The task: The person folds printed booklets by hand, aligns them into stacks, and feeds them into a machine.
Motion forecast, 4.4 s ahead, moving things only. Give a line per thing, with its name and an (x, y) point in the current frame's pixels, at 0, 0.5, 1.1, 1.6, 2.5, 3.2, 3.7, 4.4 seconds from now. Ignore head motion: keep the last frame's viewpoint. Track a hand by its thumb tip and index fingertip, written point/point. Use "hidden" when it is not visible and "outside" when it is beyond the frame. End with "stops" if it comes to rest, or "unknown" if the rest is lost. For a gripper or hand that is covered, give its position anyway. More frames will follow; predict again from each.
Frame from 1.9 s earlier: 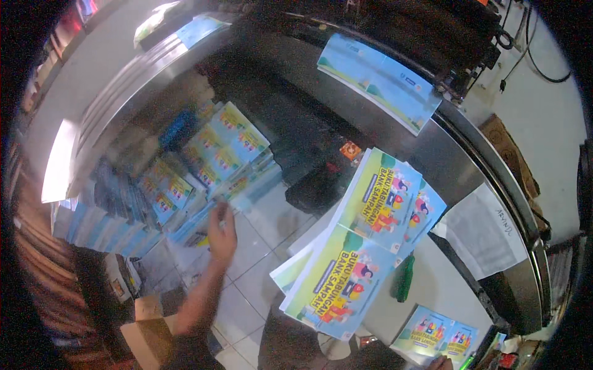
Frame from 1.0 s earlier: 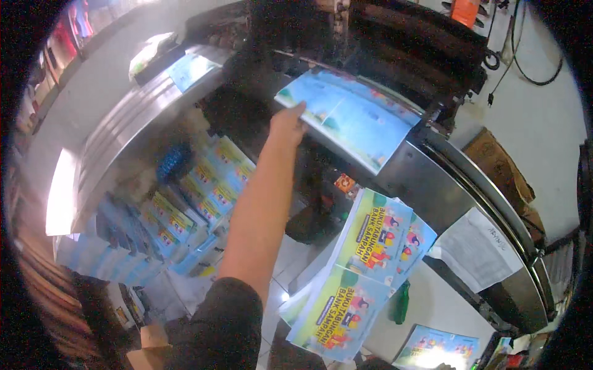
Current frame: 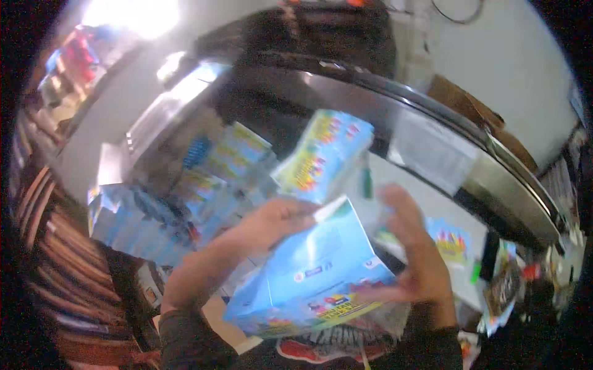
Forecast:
printed blue and green booklet: (310, 273) (372, 303) (383, 303) (384, 301) (374, 284) (409, 254) (404, 262) (407, 262)
left hand: (313, 224)/(320, 215) (272, 266)/(310, 265) (310, 265)/(303, 230) (310, 262)/(303, 224) (338, 283)/(338, 274) (352, 281)/(344, 257) (373, 310)/(378, 271) (378, 307)/(384, 272)
right hand: (357, 290)/(378, 216) (423, 299)/(430, 294) (436, 309)/(444, 299) (440, 306)/(448, 299) (416, 289)/(419, 280) (422, 293)/(435, 287) (378, 307)/(386, 292) (371, 311)/(379, 295)

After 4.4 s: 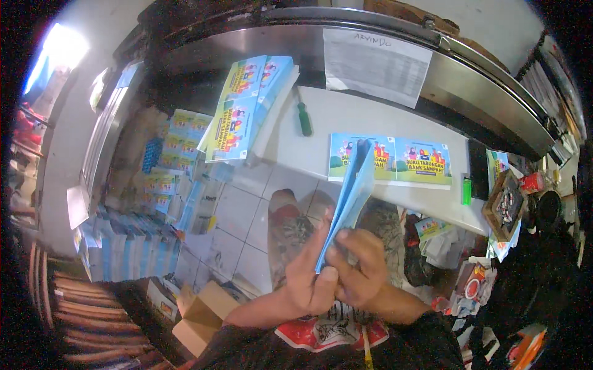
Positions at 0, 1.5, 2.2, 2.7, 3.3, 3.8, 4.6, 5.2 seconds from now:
printed blue and green booklet: (350, 199) (342, 268) (345, 266) (343, 267) (335, 268) (343, 266) (342, 263) (328, 256)
left hand: (329, 267)/(323, 220) (289, 270)/(307, 262) (305, 268)/(315, 255) (307, 271)/(319, 261) (289, 275)/(301, 265) (285, 287)/(317, 261) (258, 270)/(317, 240) (266, 232)/(272, 224)
right hand: (325, 272)/(324, 251) (373, 273)/(379, 259) (378, 268)/(388, 255) (381, 275)/(390, 250) (355, 285)/(360, 267) (362, 282)/(371, 257) (366, 273)/(374, 246) (373, 260)/(357, 243)

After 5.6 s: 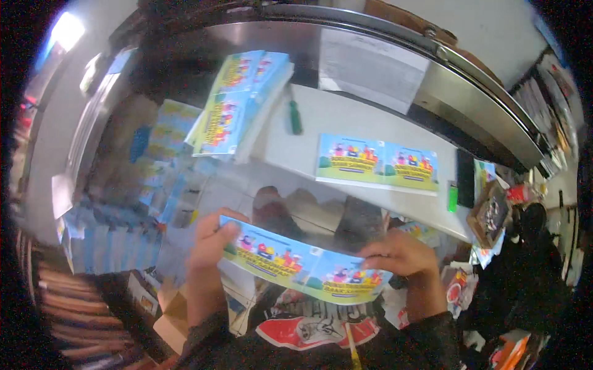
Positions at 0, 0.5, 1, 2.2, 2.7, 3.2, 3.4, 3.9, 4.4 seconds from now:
printed blue and green booklet: (308, 268) (307, 237) (283, 246) (302, 240) (309, 225) (289, 230) (256, 219) (91, 44) hidden
printed blue and green booklet: (382, 164) (382, 164) (378, 177) (358, 33) (364, 33) stops
left hand: (238, 230)/(246, 224) (227, 212)/(234, 209) (218, 222)/(223, 220) (258, 220)/(259, 223) (265, 199)/(270, 199) (228, 218)/(233, 214) (202, 216)/(209, 209) (252, 213)/(253, 212) (239, 208)/(239, 206)
right hand: (367, 266)/(362, 260) (385, 231)/(383, 222) (377, 211)/(384, 184) (363, 48)/(355, 33) (338, 222)/(335, 215) (347, 219)/(349, 207) (312, 195)/(315, 186) (112, 37)/(104, 35) (147, 28)/(143, 17)

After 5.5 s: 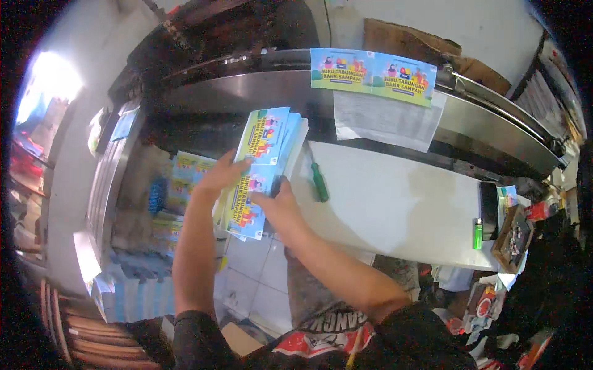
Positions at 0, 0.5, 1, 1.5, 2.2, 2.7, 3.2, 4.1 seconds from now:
stack of printed booklets: (262, 168) (259, 167) (253, 167) (251, 156) (405, 216) (412, 216) (408, 209) (407, 216)
left hand: (251, 161)/(240, 153) (242, 161)/(236, 157) (237, 162)/(230, 145) (225, 164)/(220, 140) (356, 232)/(329, 179) (362, 229)/(347, 189) (352, 225)/(336, 190) (351, 234)/(333, 198)
right hand: (252, 197)/(267, 179) (262, 183)/(269, 176) (254, 176)/(257, 168) (253, 174)/(281, 151) (416, 233)/(410, 196) (454, 248)/(482, 204) (452, 238)/(473, 207) (458, 211)/(458, 206)

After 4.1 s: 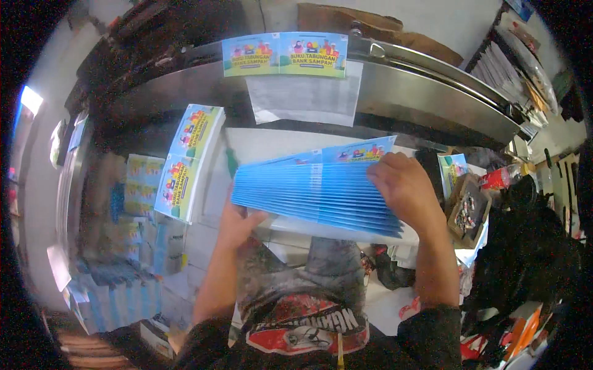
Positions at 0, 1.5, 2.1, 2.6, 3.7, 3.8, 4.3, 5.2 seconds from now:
stack of printed booklets: (317, 191) (326, 189) (319, 191) (317, 190) (328, 188) stops
printed blue and green booklet: (338, 154) (503, 132) (366, 176) (349, 193) (193, 205) (124, 219) (97, 213) (165, 204)
left hand: (265, 215)/(247, 181) (269, 176)/(267, 169) (284, 174)/(259, 160) (275, 175)/(247, 152) (317, 323)/(306, 287) (296, 317)/(266, 282) (300, 326)/(287, 300) (314, 322)/(316, 301)
right hand: (375, 181)/(376, 175) (513, 198)/(513, 194) (432, 205)/(438, 197) (408, 219)/(415, 211) (252, 254)/(261, 241) (207, 257)/(214, 235) (211, 233)/(227, 209) (247, 223)/(257, 203)

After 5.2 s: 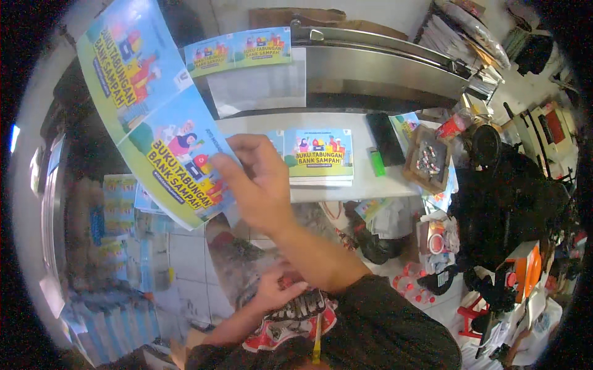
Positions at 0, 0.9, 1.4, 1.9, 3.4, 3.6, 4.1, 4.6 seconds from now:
printed blue and green booklet: (158, 111) (404, 257) (435, 242) (431, 238) (407, 236) stops
left hand: (303, 289)/(299, 264) (279, 260)/(279, 248) (247, 248)/(244, 239) (252, 251)/(245, 244) (257, 244)/(255, 238) (261, 242)/(260, 235) (264, 237)/(261, 231) (258, 241)/(256, 233)
right hand: (216, 159)/(223, 145) (421, 280)/(419, 276) (443, 256)/(443, 258) (424, 251)/(435, 244) (378, 180)/(382, 177) (377, 179)/(384, 176) (368, 198)/(369, 194) (304, 240)/(308, 211)

